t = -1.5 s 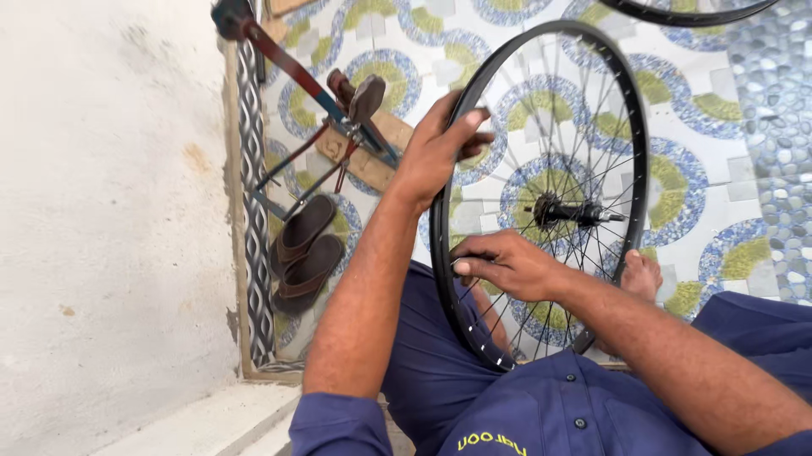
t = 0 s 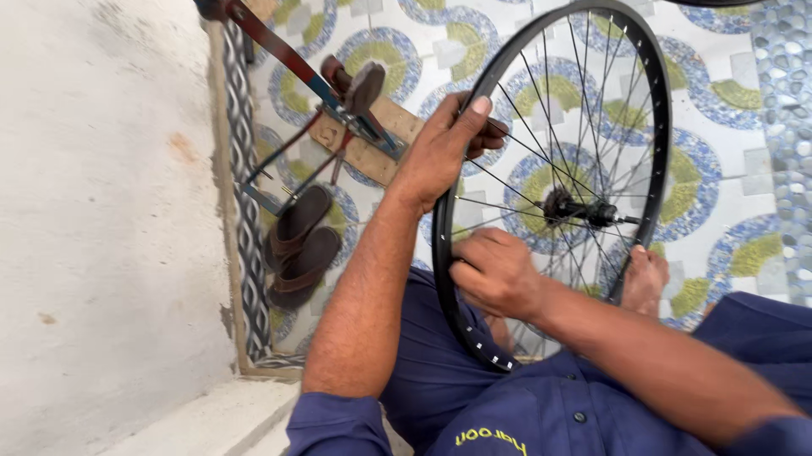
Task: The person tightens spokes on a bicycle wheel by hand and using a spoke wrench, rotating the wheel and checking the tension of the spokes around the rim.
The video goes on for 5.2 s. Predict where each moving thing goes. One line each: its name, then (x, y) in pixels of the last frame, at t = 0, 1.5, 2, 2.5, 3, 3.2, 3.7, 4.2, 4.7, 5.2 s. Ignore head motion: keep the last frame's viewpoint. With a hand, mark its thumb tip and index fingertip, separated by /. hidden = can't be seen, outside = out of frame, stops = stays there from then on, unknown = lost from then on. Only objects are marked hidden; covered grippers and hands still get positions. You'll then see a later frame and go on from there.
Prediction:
black spoked bicycle wheel: (556, 196) (547, 212) (552, 210) (566, 212) (566, 209) (572, 196) (639, 158) (615, 157) (632, 166) (619, 174)
small round metal spoke wrench: hidden hidden hidden (469, 283) (468, 279) (487, 266) (552, 240) (636, 206) hidden hidden
left hand: (477, 105)/(486, 111) (480, 115)/(487, 122) (479, 120)/(489, 113) (482, 117)/(496, 112) (498, 131)/(498, 113) (524, 159)/(516, 104) (590, 146)/(611, 139) (589, 152)/(605, 181) (561, 162)/(617, 167) (587, 198)/(612, 212)
right hand: (458, 282)/(461, 271) (464, 282)/(461, 275) (454, 289)/(454, 276) (480, 299)/(476, 274) (472, 286)/(472, 274) (487, 270)/(488, 255) (641, 187)/(663, 169) (618, 230)/(642, 162) (602, 194)/(641, 197) (615, 244)/(609, 197)

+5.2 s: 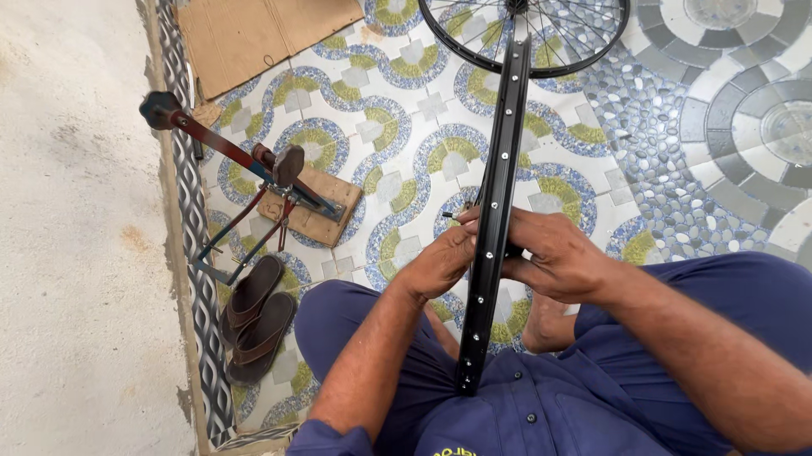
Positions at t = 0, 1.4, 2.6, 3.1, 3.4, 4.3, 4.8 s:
black spoked bicycle wheel: (494, 213) (483, 203) (491, 202) (488, 206) (484, 205) (444, 208) (412, 248)
small round metal spoke wrench: hidden hidden hidden (512, 238) (504, 239) (425, 272) (394, 284)
left hand: (481, 237)/(511, 244) (466, 242)/(491, 218) (467, 220)/(497, 211) (485, 223)/(505, 246) (431, 237)/(503, 235) (373, 200)/(373, 166) (306, 293)/(309, 257)
right hand: (497, 272)/(478, 234) (492, 259)/(486, 222) (504, 251)/(491, 221) (503, 261)/(480, 215) (476, 241)/(494, 223) (422, 285)/(422, 268) (406, 278)/(380, 267)

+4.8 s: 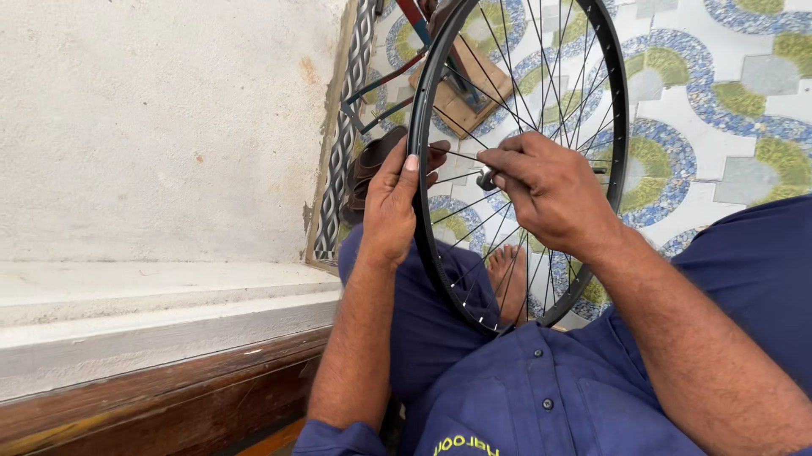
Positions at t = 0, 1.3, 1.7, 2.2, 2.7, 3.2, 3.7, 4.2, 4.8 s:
black spoked bicycle wheel: (520, 158) (611, 170) (628, 168) (681, 162) (724, 167) (736, 166) (733, 176) (711, 184) (715, 187)
small round metal spoke wrench: (488, 179) (557, 177) (611, 163) (669, 183) (714, 202) (708, 223) (709, 233) (704, 238) (698, 244)
left hand: (414, 155)/(429, 132) (545, 220)/(531, 136) (588, 193)/(602, 171) (630, 161)/(665, 175) (648, 202)/(682, 189) (651, 195)/(696, 201) (649, 189)/(689, 190) (630, 195)/(676, 225) (652, 214)/(684, 228)
right hand: (501, 179)/(483, 158) (543, 175)/(564, 166) (590, 187)/(614, 137) (641, 191)/(675, 172) (676, 197)/(703, 188) (683, 198)/(711, 181) (667, 205)/(719, 219) (666, 225)/(667, 190) (659, 249)/(689, 192)

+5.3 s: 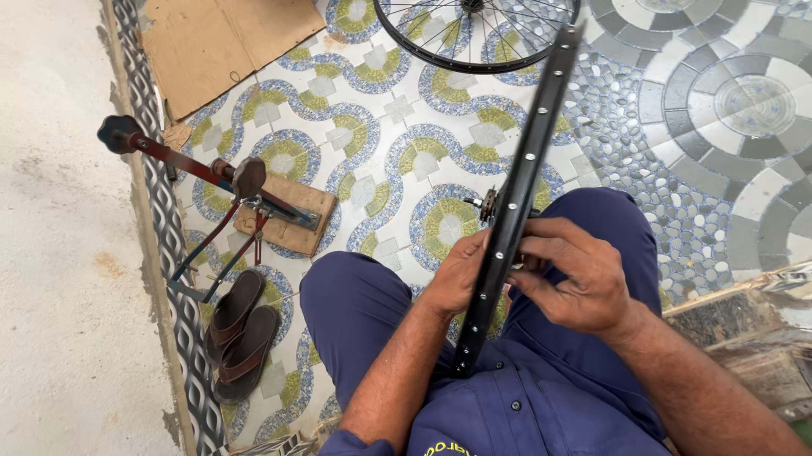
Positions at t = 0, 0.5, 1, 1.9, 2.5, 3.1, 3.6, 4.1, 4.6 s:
black spoked bicycle wheel: (513, 205) (523, 204) (516, 205) (473, 209) (476, 215) (471, 211) (480, 214) (503, 206) (510, 205)
small round metal spoke wrench: (523, 262) hidden hidden (449, 235) (391, 231) (479, 239) (505, 237) (531, 225) hidden
left hand: (487, 243)/(521, 236) (483, 240)/(515, 238) (489, 244)/(519, 245) (408, 277)/(374, 195) (358, 279)/(356, 219) (431, 230)/(455, 208) (429, 197)/(475, 209) (491, 208)/(516, 203) (513, 200)/(527, 229)
right hand: (512, 273)/(517, 245) (509, 256)/(503, 225) (514, 276)/(489, 233) (448, 250)/(446, 229) (387, 245)/(382, 221) (461, 242)/(469, 213) (463, 223)/(490, 211) (498, 225)/(506, 197) (525, 253)/(510, 194)

